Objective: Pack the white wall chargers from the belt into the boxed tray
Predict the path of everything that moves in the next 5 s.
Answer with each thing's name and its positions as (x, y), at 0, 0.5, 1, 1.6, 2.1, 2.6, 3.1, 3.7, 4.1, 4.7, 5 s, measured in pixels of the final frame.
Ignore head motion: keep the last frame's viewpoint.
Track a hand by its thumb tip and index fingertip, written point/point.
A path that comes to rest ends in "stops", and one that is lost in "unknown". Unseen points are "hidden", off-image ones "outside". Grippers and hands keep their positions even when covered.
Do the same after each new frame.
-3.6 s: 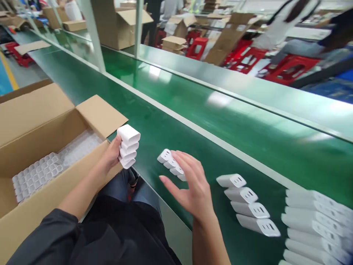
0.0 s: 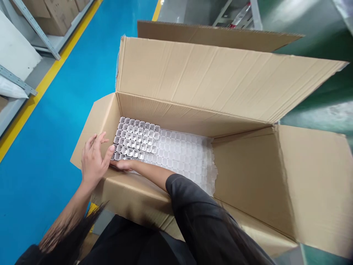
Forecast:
row of four white chargers: outside outside outside outside hidden outside (197, 177) (147, 168) (132, 167) (121, 164) (120, 164)

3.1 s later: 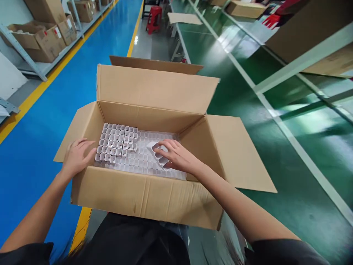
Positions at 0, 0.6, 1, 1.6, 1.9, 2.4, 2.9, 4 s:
row of four white chargers: (161, 155) (130, 163) (117, 164) (107, 163) (105, 163) (108, 159) hidden hidden
left hand: (97, 148)/(97, 141) (95, 147)/(95, 144) (94, 147)/(96, 144) (94, 147)/(96, 144) (93, 146)/(95, 144) (94, 149)/(97, 145) (197, 223)/(211, 222) unknown
right hand: (165, 162)/(154, 151) (132, 164)/(125, 167) (120, 166)/(115, 170) (104, 165)/(100, 167) (103, 163)/(96, 166) (162, 159)/(155, 152) outside unknown

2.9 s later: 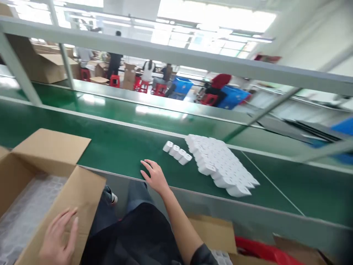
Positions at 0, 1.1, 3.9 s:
row of four white chargers: (178, 152) (177, 151) (192, 143)
left hand: (76, 221)/(77, 208) (179, 147)/(178, 142) (192, 132)/(189, 131)
right hand: (143, 170)/(141, 163) (178, 154)/(181, 146) (189, 149)/(194, 139)

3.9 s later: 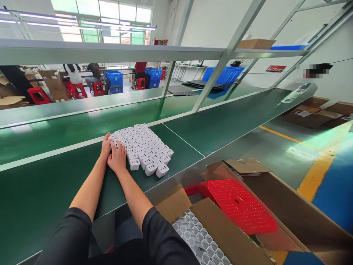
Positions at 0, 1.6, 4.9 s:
right hand: (111, 155)/(111, 143) (113, 155)/(108, 151) (121, 159)/(119, 148)

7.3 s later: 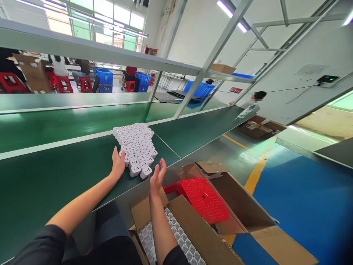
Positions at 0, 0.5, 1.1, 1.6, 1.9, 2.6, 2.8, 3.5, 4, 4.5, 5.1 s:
left hand: (122, 150)/(117, 145) (128, 146)/(119, 145) (132, 144)/(124, 143) (129, 152)/(124, 149) (143, 169)/(135, 157) (146, 169)/(143, 157) (149, 167)/(145, 155) (145, 165)/(144, 157) (145, 166)/(145, 166) (148, 170)/(150, 167) (147, 168)/(148, 168)
right hand: (159, 166)/(162, 159) (152, 160)/(155, 154) (161, 154)/(161, 151) (160, 162)/(162, 156) (153, 166)/(154, 160) (158, 162)/(159, 158) (162, 160)/(163, 157) (169, 159)/(171, 155) (162, 160)/(169, 155) (166, 160)/(172, 154) outside

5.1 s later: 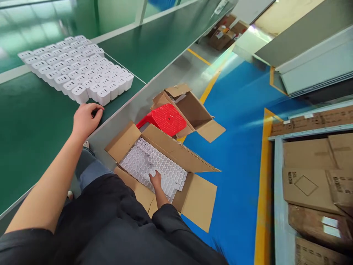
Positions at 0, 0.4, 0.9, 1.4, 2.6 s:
row of four white chargers: (153, 172) (157, 164) (155, 161) (123, 170) outside
left hand: (100, 112)/(102, 111) (101, 110)/(102, 111) (103, 111)/(104, 113) (114, 180)/(111, 154) outside
right hand: (150, 169)/(155, 167) (152, 162)/(160, 163) (152, 159)/(159, 161) (127, 155)/(112, 150) outside

